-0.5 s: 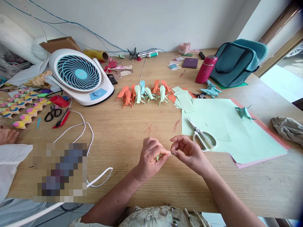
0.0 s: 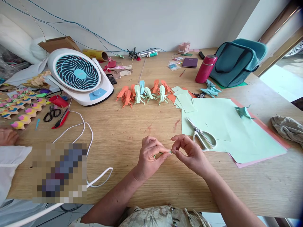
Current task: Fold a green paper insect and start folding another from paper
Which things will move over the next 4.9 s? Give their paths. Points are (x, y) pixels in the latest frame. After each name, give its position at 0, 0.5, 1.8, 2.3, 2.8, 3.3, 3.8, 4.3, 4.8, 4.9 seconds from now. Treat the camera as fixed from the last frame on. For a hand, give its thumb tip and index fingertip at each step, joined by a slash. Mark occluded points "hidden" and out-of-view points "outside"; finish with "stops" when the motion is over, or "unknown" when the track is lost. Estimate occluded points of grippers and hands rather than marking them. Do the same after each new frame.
right hand: (174, 151)/(172, 141) (174, 149)/(173, 140) (174, 151)/(171, 153) stops

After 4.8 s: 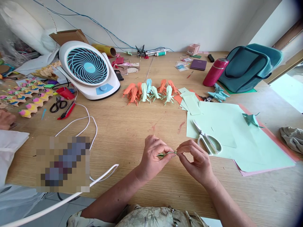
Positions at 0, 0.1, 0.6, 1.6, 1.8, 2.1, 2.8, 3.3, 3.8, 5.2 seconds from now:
green paper insect: (164, 154) (164, 154) (166, 154) (168, 152) (169, 151) (170, 152) (173, 152) (173, 154) (174, 153) (165, 142)
left hand: (175, 152)/(172, 154) (175, 152)/(172, 154) (172, 151)/(171, 154) (176, 153)/(177, 149) (174, 152)/(173, 147) (173, 151)/(173, 150) (174, 151)/(172, 142) (173, 153)/(175, 146) (176, 153)/(172, 136) (163, 139)/(157, 135)
right hand: (180, 152)/(178, 155) (180, 152)/(178, 155) (182, 153)/(179, 155) (180, 151)/(181, 154) (176, 153)/(177, 152) (176, 153)/(178, 157) (178, 152)/(179, 152) (177, 152)/(179, 156) (179, 147)/(184, 153) (179, 146)/(180, 143)

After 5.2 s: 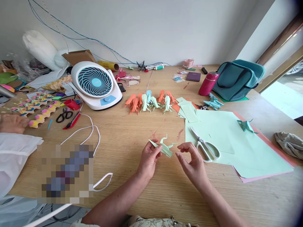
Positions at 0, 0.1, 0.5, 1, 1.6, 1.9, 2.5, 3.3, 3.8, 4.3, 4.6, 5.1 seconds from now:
green paper insect: (165, 149) (166, 150) (172, 152) (172, 153) (174, 157) (175, 155) (171, 150) (171, 151) (172, 152) (172, 159) (170, 161) (167, 163)
left hand: (163, 146)/(158, 142) (166, 147)/(160, 143) (172, 153)/(167, 146) (173, 152)/(172, 154) (168, 154)/(172, 144) (172, 155)/(172, 157) (171, 151)/(170, 155) (172, 152)/(169, 153) (171, 153)/(172, 153) (173, 157)/(173, 158) (172, 155)/(172, 159) (171, 153)/(172, 160)
right hand: (178, 152)/(179, 149) (174, 155)/(175, 150) (174, 155)/(176, 154) (174, 155)/(178, 155) (177, 154)/(179, 154) (177, 155)/(177, 157) (177, 154)/(175, 151) (178, 154)/(172, 153) (178, 155)/(173, 153) (172, 158)/(172, 159) (180, 156)/(175, 152) (176, 157)/(171, 156)

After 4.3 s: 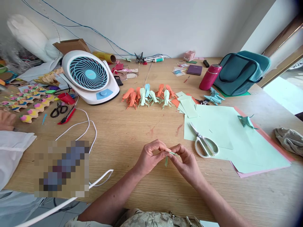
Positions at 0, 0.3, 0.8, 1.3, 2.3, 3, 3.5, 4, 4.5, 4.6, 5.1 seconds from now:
green paper insect: (169, 154) (167, 156) (164, 159) (167, 157) (167, 157) (167, 155) (166, 156) (167, 159) (169, 158) (168, 158) (169, 164)
left hand: (171, 153)/(170, 154) (169, 151)/(170, 155) (168, 149)/(170, 156) (169, 150)/(172, 154) (169, 151)/(170, 155) (171, 154)/(172, 152) (171, 153)/(172, 153) (172, 154)/(173, 153) (170, 154)/(172, 153) (171, 156)/(172, 154) (174, 164)/(173, 161)
right hand: (170, 154)/(170, 155) (177, 152)/(173, 148) (174, 153)/(169, 152) (175, 153)/(171, 153) (174, 152)/(171, 153) (176, 153)/(174, 155) (176, 155)/(172, 155) (177, 155)/(171, 155) (173, 155)/(173, 158) (173, 156)/(173, 159) (173, 161)/(175, 167)

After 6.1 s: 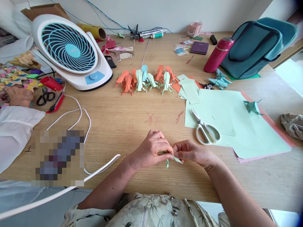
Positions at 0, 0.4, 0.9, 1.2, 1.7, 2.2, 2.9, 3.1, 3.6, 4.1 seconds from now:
green paper insect: (170, 157) (169, 158) (169, 157) (169, 160) (169, 161) (171, 161) (168, 158) (169, 157) (169, 150) (169, 147)
left hand: (175, 158)/(172, 156) (176, 159)/(171, 156) (176, 158)/(170, 155) (175, 157)/(170, 156) (175, 159)/(172, 158) (176, 160)/(174, 159) (175, 156)/(172, 155) (174, 154)/(171, 154) (174, 145)/(171, 148) (171, 143)/(170, 145)
right hand: (172, 156)/(177, 159) (172, 158)/(176, 160) (172, 158)/(175, 159) (171, 160)/(176, 160) (174, 162)/(177, 162) (175, 161)/(177, 163) (172, 157)/(176, 160) (173, 154)/(177, 158) (172, 149)/(173, 148) (176, 144)/(174, 147)

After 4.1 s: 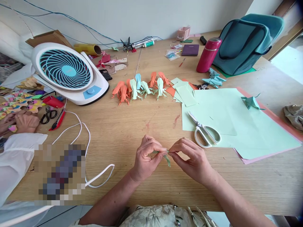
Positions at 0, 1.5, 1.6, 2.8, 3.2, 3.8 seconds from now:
left hand: (167, 151)/(166, 153) (168, 152)/(168, 153) (169, 152)/(168, 153) (171, 156)/(170, 157) (169, 154)/(169, 155) (169, 153)/(168, 156)

